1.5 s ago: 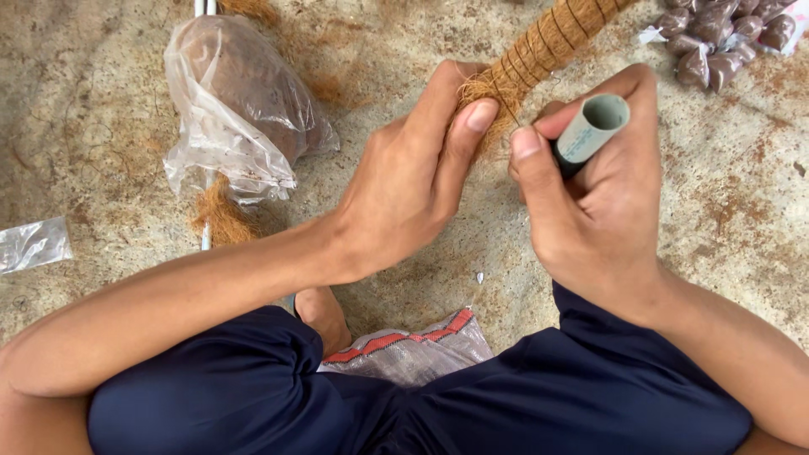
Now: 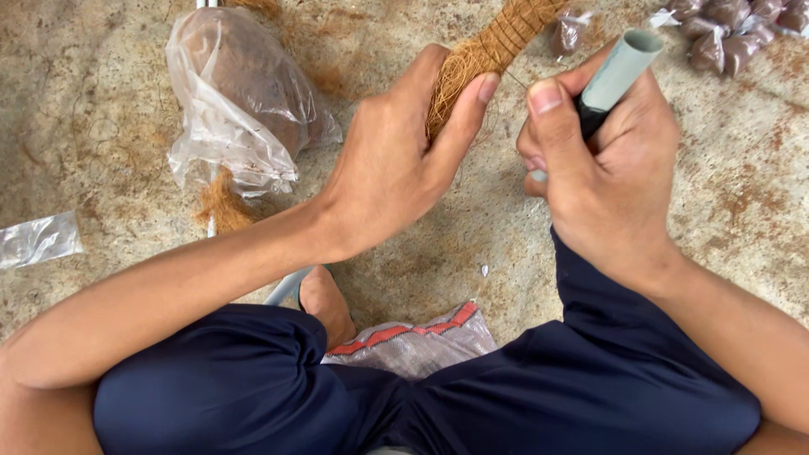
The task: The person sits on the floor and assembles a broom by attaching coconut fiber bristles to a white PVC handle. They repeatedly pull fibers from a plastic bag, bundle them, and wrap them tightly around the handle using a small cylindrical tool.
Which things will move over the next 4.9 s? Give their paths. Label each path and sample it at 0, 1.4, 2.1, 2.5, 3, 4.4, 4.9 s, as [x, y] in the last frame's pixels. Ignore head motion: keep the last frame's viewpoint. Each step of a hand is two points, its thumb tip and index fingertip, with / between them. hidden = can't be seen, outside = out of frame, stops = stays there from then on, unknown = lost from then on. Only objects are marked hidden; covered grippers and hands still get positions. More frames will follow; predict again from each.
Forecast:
white PVC pole wrapped in coconut fiber: [487, 53] [513, 68] [530, 92] [496, 59] [529, 92] [630, 140] [683, 198]
short grey tube with black thread: [604, 88] [654, 95] [612, 92] [601, 79] [613, 89] hidden [690, 141]
left hand: [483, 99]/[450, 99] [485, 105]/[498, 129] [490, 117]/[502, 149] [476, 87]/[488, 128] [472, 98]/[486, 185] [489, 249]/[527, 249] [490, 250]/[510, 216]
right hand: [546, 101]/[561, 107] [577, 96]/[590, 96] [538, 113]/[512, 77] [556, 94]/[553, 78] [550, 127]/[520, 63] [648, 171]/[588, 152] [665, 208]/[621, 195]

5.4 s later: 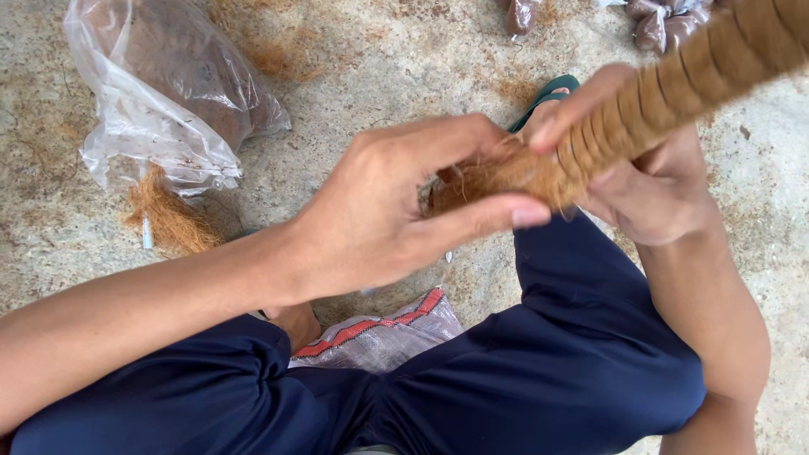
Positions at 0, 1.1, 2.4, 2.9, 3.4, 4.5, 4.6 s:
white PVC pole wrapped in coconut fiber: [588, 149] [686, 130] [620, 138] [624, 130] [634, 139] [627, 66] [593, 3]
short grey tube with black thread: hidden hidden hidden hidden hidden [639, 111] [643, 65]
tuft of loose coconut fiber: hidden [527, 341] [518, 145] [520, 147] [544, 159] [552, 89] [520, 48]
left hand: [528, 229]/[515, 179] [520, 297]/[544, 268] [511, 176]/[509, 102] [509, 155]/[489, 116] [550, 194]/[540, 137] [512, 135]/[533, 24] [490, 111]/[502, 1]
right hand: [591, 177]/[553, 143] [675, 166]/[623, 155] [601, 168]/[613, 97] [609, 162]/[611, 92] [621, 165]/[622, 81] [570, 121]/[574, 95] [585, 89]/[582, 74]

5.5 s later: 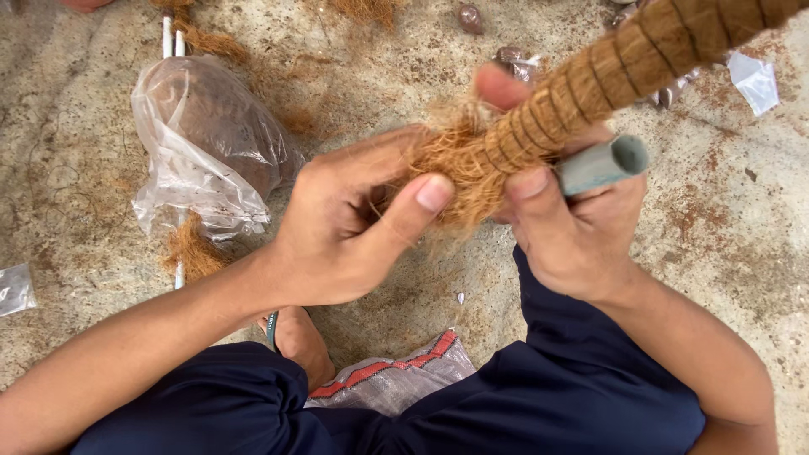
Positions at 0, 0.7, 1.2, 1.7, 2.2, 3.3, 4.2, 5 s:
white PVC pole wrapped in coconut fiber: [518, 136] [494, 109] [484, 138] [491, 113] [481, 108] [482, 132] [467, 108] [447, 81]
short grey tube with black thread: [588, 171] [561, 140] [544, 151] [543, 131] [534, 131] [547, 151] [537, 123] [498, 93]
tuft of loose coconut fiber: [458, 171] [445, 149] hidden hidden hidden hidden hidden hidden
left hand: [440, 186]/[444, 199] [456, 164]/[451, 155] [416, 174]/[460, 192] [457, 173]/[452, 143] [453, 166]/[440, 140] [434, 161]/[453, 195] [437, 158]/[451, 167] [417, 125]/[418, 136]
right hand: [511, 164]/[516, 111] [512, 151]/[484, 128] [483, 176]/[478, 131] [491, 141]/[492, 114] [490, 135]/[481, 131] [485, 162]/[458, 113] [504, 143]/[480, 115] [476, 98]/[463, 103]

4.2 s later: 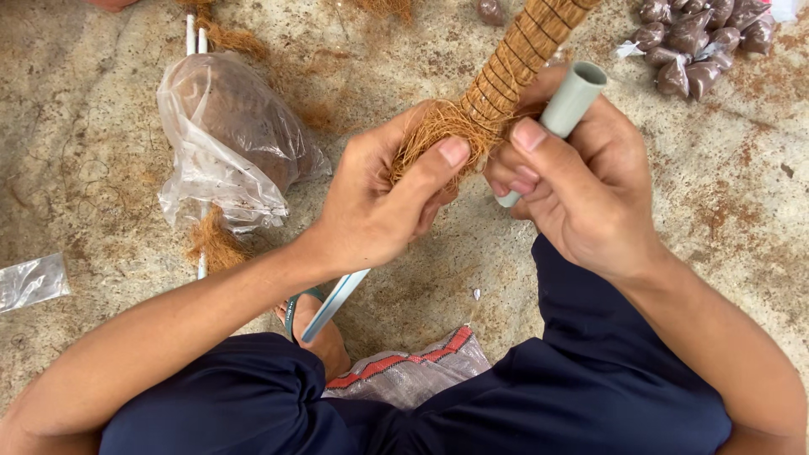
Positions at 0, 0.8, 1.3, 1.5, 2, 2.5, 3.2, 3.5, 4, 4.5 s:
white PVC pole wrapped in coconut fiber: [488, 101] [468, 72] [453, 84] [446, 89] [453, 77] [464, 94] [485, 86] [457, 74] [472, 93] [490, 84]
short grey tube with black thread: [561, 116] [520, 85] [522, 102] [503, 100] [504, 104] [540, 119] [525, 110] [529, 112] [536, 120] [542, 103]
left hand: [455, 152]/[469, 162] [436, 118]/[437, 129] [410, 118]/[429, 159] [406, 107]/[439, 159] [437, 125]/[443, 114] [430, 142]/[464, 129] [450, 139]/[445, 118] [438, 121]/[447, 131] [419, 124]/[452, 172] [422, 107]/[451, 169]
right hand: [526, 137]/[501, 107] [498, 90]/[483, 95] [487, 107]/[488, 114] [471, 122]/[427, 88] [492, 90]/[473, 93] [494, 129]/[511, 132] [487, 110]/[484, 76] [499, 111]/[511, 109] [495, 129]/[506, 102] [499, 116]/[478, 82]

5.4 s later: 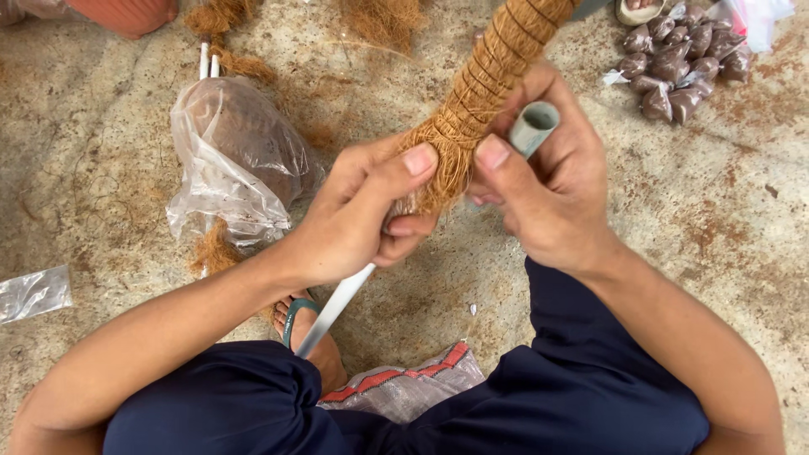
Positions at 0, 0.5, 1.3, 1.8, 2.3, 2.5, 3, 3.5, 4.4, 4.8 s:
white PVC pole wrapped in coconut fiber: [465, 114] [475, 102] [462, 134] [450, 96] [474, 111] [472, 103] [448, 102] [452, 104] [433, 130] [447, 99]
short grey tube with black thread: [526, 136] [510, 130] [510, 144] [515, 127] [507, 134] [504, 128] [512, 128] [492, 127] [482, 141] [480, 126]
left hand: [418, 149]/[441, 189] [438, 149]/[440, 157] [409, 143]/[433, 213] [420, 137]/[460, 134] [416, 136]/[443, 170] [435, 147]/[438, 141] [402, 130]/[429, 161] [408, 143]/[425, 190] [385, 141]/[412, 213] [415, 131]/[436, 143]
right hand: [490, 140]/[494, 109] [477, 136]/[473, 108] [465, 164]/[446, 125] [478, 140]/[487, 144] [469, 148]/[455, 111] [471, 131]/[470, 103] [467, 133]/[484, 131] [453, 140]/[432, 105] [452, 158]/[448, 122] [445, 129]/[446, 87]

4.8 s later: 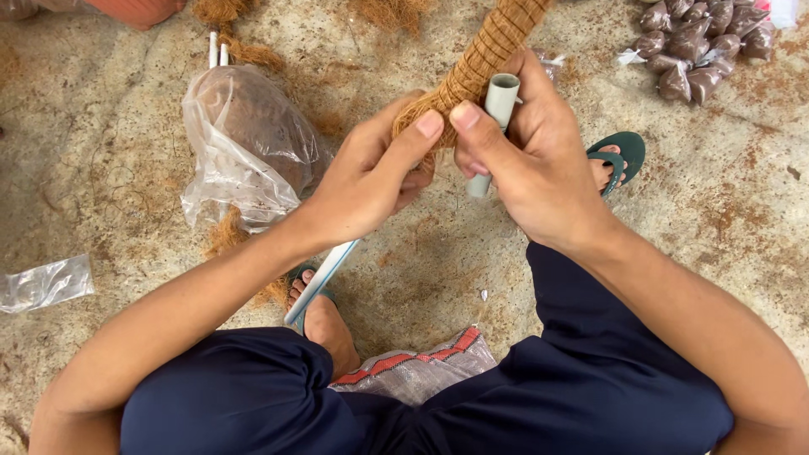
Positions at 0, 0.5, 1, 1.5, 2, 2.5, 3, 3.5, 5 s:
white PVC pole wrapped in coconut fiber: [461, 88] [439, 107] [455, 100] [433, 87] [427, 90] [433, 121] [447, 108] [434, 114] [468, 88]
short grey tube with black thread: [496, 116] [504, 125] [497, 114] [498, 121] [510, 124] [503, 130] [507, 122] [501, 138] [519, 107]
left hand: [429, 122]/[449, 134] [402, 111]/[435, 168] [414, 121]/[437, 175] [414, 107]/[428, 116] [400, 97]/[411, 145] [397, 116]/[427, 188] [447, 150]/[435, 120] [445, 147]/[422, 122] [445, 125]/[448, 126]
right hand: [460, 119]/[461, 76] [466, 133]/[484, 128] [458, 128]/[446, 110] [466, 117]/[478, 121] [476, 119]/[495, 131] [469, 135]/[476, 111] [470, 127]/[489, 120] [463, 143]/[480, 146] [484, 111]/[488, 92]

